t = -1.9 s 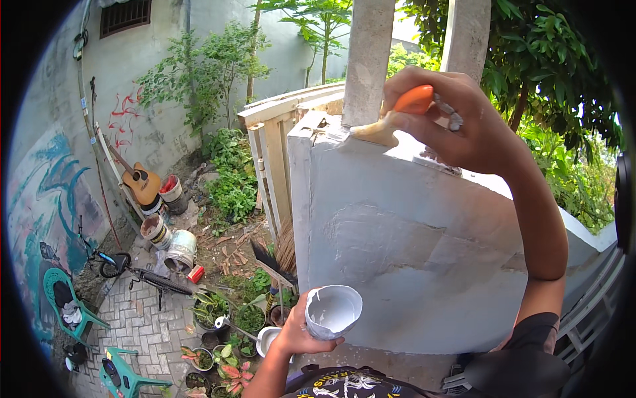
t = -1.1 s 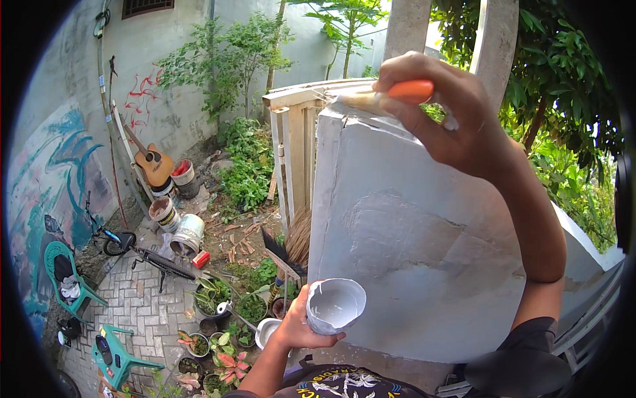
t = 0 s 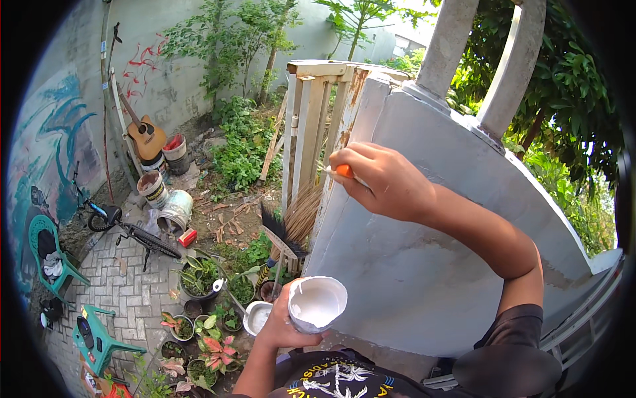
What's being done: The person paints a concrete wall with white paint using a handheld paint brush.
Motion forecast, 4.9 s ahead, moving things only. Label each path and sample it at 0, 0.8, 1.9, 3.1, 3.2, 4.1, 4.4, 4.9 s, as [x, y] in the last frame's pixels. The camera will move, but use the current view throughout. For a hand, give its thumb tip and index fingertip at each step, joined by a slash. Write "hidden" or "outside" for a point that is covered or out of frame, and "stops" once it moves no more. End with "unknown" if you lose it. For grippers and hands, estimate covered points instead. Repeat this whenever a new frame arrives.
paint brush with orange handle: [334, 171] [330, 225] [332, 234] [493, 310] [507, 318] [501, 368] [500, 366] [538, 347]
plastic cup of white paint: [317, 304] [296, 316] [300, 310] [398, 318] [405, 328] [430, 366] [433, 367] [457, 353]
left hand: [325, 334]/[309, 280] [307, 348]/[289, 287] [309, 340]/[292, 284] [395, 349]/[397, 298] [402, 357]/[404, 307] [428, 393]/[442, 342] [433, 391]/[445, 342] [451, 380]/[454, 331]
right hand: [341, 178]/[338, 164] [329, 254]/[322, 247] [329, 263]/[323, 256] [527, 319]/[517, 308] [543, 329]/[534, 314] [496, 380]/[506, 365] [496, 376]/[506, 363] [534, 361]/[541, 338]

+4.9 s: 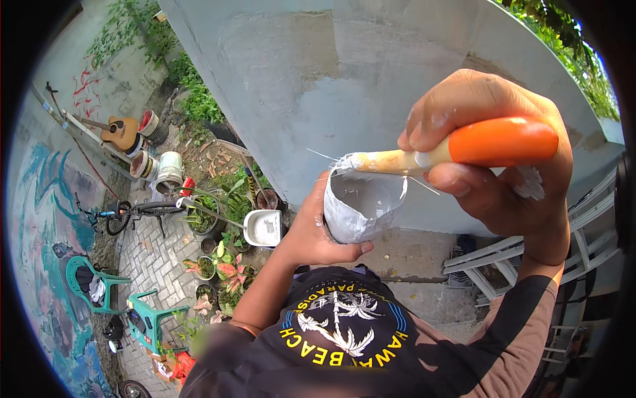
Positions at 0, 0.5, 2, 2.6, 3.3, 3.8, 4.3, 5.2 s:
paint brush with orange handle: [422, 159] [380, 135] [292, 54] [203, 84] [236, 140] [153, 46] [231, 136] [168, 57]
plastic cup of white paint: [365, 202] [356, 173] [224, 150] [192, 165] [180, 167] [174, 160] [173, 166] [170, 164]
left hand: [365, 246]/[352, 170] [360, 227]/[344, 138] [244, 186]/[188, 130] [206, 184]/[172, 153] [196, 185]/[162, 152] [191, 180]/[158, 146] stops
right hand: [419, 205]/[435, 138] [381, 209]/[390, 144] [317, 67]/[339, 22] [214, 89]/[204, 80] [243, 159]/[233, 152] [163, 48]/[151, 45] [234, 157]/[226, 150] [180, 76]/[164, 76]

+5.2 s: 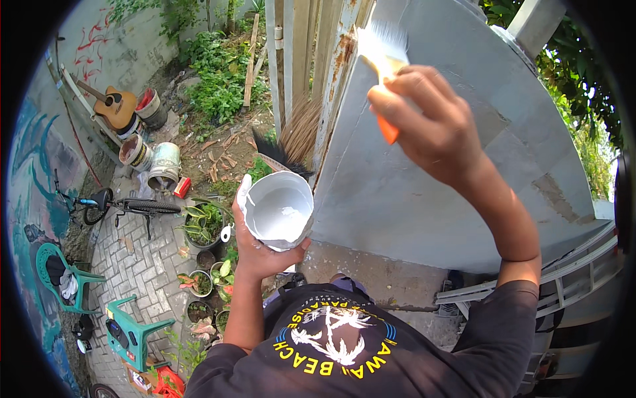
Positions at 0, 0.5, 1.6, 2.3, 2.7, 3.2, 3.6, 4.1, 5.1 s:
paint brush with orange handle: [386, 72] [340, 174] [388, 147] [417, 98] [362, 185] [492, 48] [372, 181] [481, 80] [504, 79]
plastic cup of white paint: [278, 210] [281, 217] [313, 209] [309, 206] [300, 215] [303, 207] [301, 211] [303, 217] [313, 206]
left hand: [305, 241]/[248, 177] [305, 250]/[253, 185] [330, 243]/[288, 172] [329, 240]/[286, 171] [322, 244]/[276, 178] [323, 239]/[281, 172] [320, 244]/[283, 175] [320, 251]/[288, 183] [330, 243]/[300, 173]
right hand: [387, 110]/[375, 98] [342, 185]/[339, 176] [394, 164]/[394, 151] [420, 135]/[414, 123] [366, 193]/[363, 184] [491, 81]/[493, 66] [371, 206]/[364, 194] [480, 104]/[487, 85] [503, 94]/[512, 82]

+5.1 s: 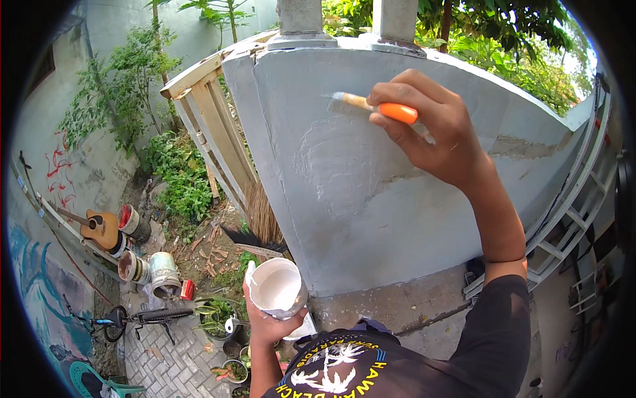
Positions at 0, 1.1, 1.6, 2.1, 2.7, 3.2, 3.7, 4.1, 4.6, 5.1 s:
paint brush with orange handle: [368, 104] [375, 150] [371, 170] [376, 145] [362, 220] [388, 118] [371, 205] [364, 214] [400, 168] [374, 243]
plastic cup of white paint: [277, 288] [268, 288] [262, 288] [264, 286] [267, 287] [275, 286] [267, 290] [269, 289] [270, 284] [282, 284]
left hand: [305, 312]/[256, 265] [296, 311]/[253, 271] [292, 310]/[240, 266] [292, 310]/[242, 267] [295, 310]/[245, 267] [302, 311]/[254, 265] [295, 312]/[246, 271] [295, 312]/[250, 269] [298, 309]/[254, 265] [307, 310]/[273, 267]
right hand: [375, 120]/[376, 103] [378, 165]/[380, 148] [372, 199]/[376, 192] [382, 157]/[380, 140] [364, 241]/[364, 235] [396, 127]/[397, 112] [370, 233]/[370, 226] [370, 226]/[367, 215] [402, 199]/[405, 190] [380, 250]/[379, 243]

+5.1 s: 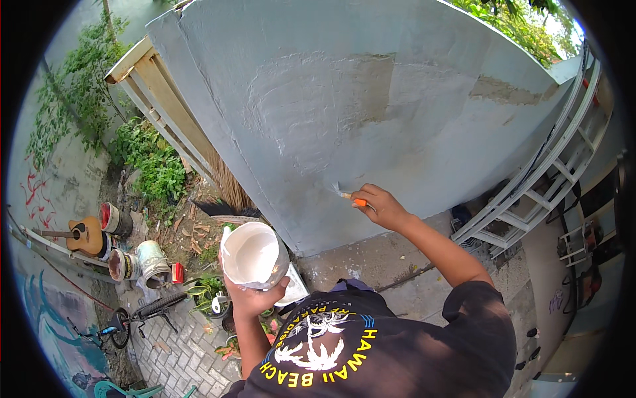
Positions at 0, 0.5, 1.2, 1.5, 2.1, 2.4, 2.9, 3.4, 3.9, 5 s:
paint brush with orange handle: [349, 197] [392, 90] [386, 95] [410, 65] [353, 145] [428, 11] [352, 194] [428, 0] [352, 193] [350, 187]
plastic cup of white paint: [254, 256] [269, 260] [346, 297] [355, 307] [352, 325] [351, 318] [361, 315] [355, 316] [366, 315] [359, 314]
left hand: [286, 281]/[243, 239] [303, 281]/[251, 242] [377, 305]/[313, 288] [389, 310]/[327, 301] [387, 323]/[321, 321] [386, 318]/[319, 313] [393, 319]/[333, 310] [388, 317]/[325, 313] [396, 318]/[346, 311] [391, 316]/[337, 307]
right hand: [357, 204]/[355, 197] [393, 126]/[398, 117] [386, 113]/[386, 102] [405, 86]/[412, 74] [355, 151]/[353, 143] [421, 20]/[423, 2] [353, 198]/[350, 195] [419, 9]/outside [354, 203]/[352, 199] [352, 192]/[349, 187]

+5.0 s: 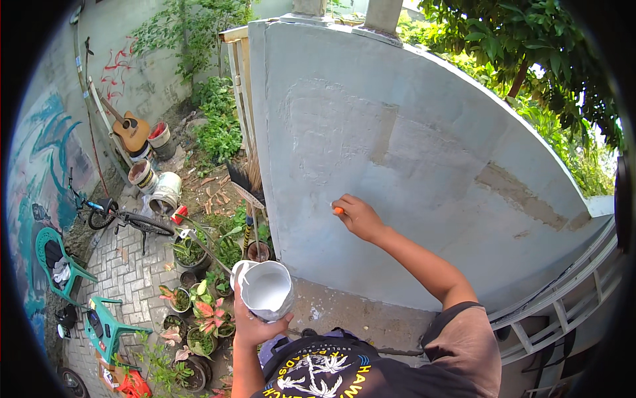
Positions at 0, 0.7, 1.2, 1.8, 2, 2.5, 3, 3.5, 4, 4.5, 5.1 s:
paint brush with orange handle: [336, 209] [336, 175] [324, 129] [304, 173] [297, 210] [331, 258] [370, 263] [392, 273] [403, 314] [407, 287] [410, 285]
plastic cup of white paint: [266, 291] [266, 275] [264, 252] [246, 219] [243, 217] [241, 220] [268, 233] [306, 263] [330, 287] [345, 285] [339, 279]
left hand: [290, 316]/[255, 272] [288, 303]/[252, 254] [278, 280]/[246, 225] [255, 249]/[240, 194] [248, 247]/[239, 192] [246, 250]/[240, 199] [270, 265]/[260, 205] [311, 297]/[296, 232] [337, 319]/[317, 257] [350, 319]/[332, 256] [346, 313]/[324, 249]
right hand: [335, 214]/[336, 209] [337, 199]/[329, 193] [324, 135]/[328, 128] [303, 198]/[298, 187] [296, 231]/[290, 219] [334, 243]/[336, 240] [367, 261]/[373, 257] [394, 256]/[390, 258] [398, 306]/[401, 317] [432, 267]/[423, 279] [430, 260]/[420, 260]

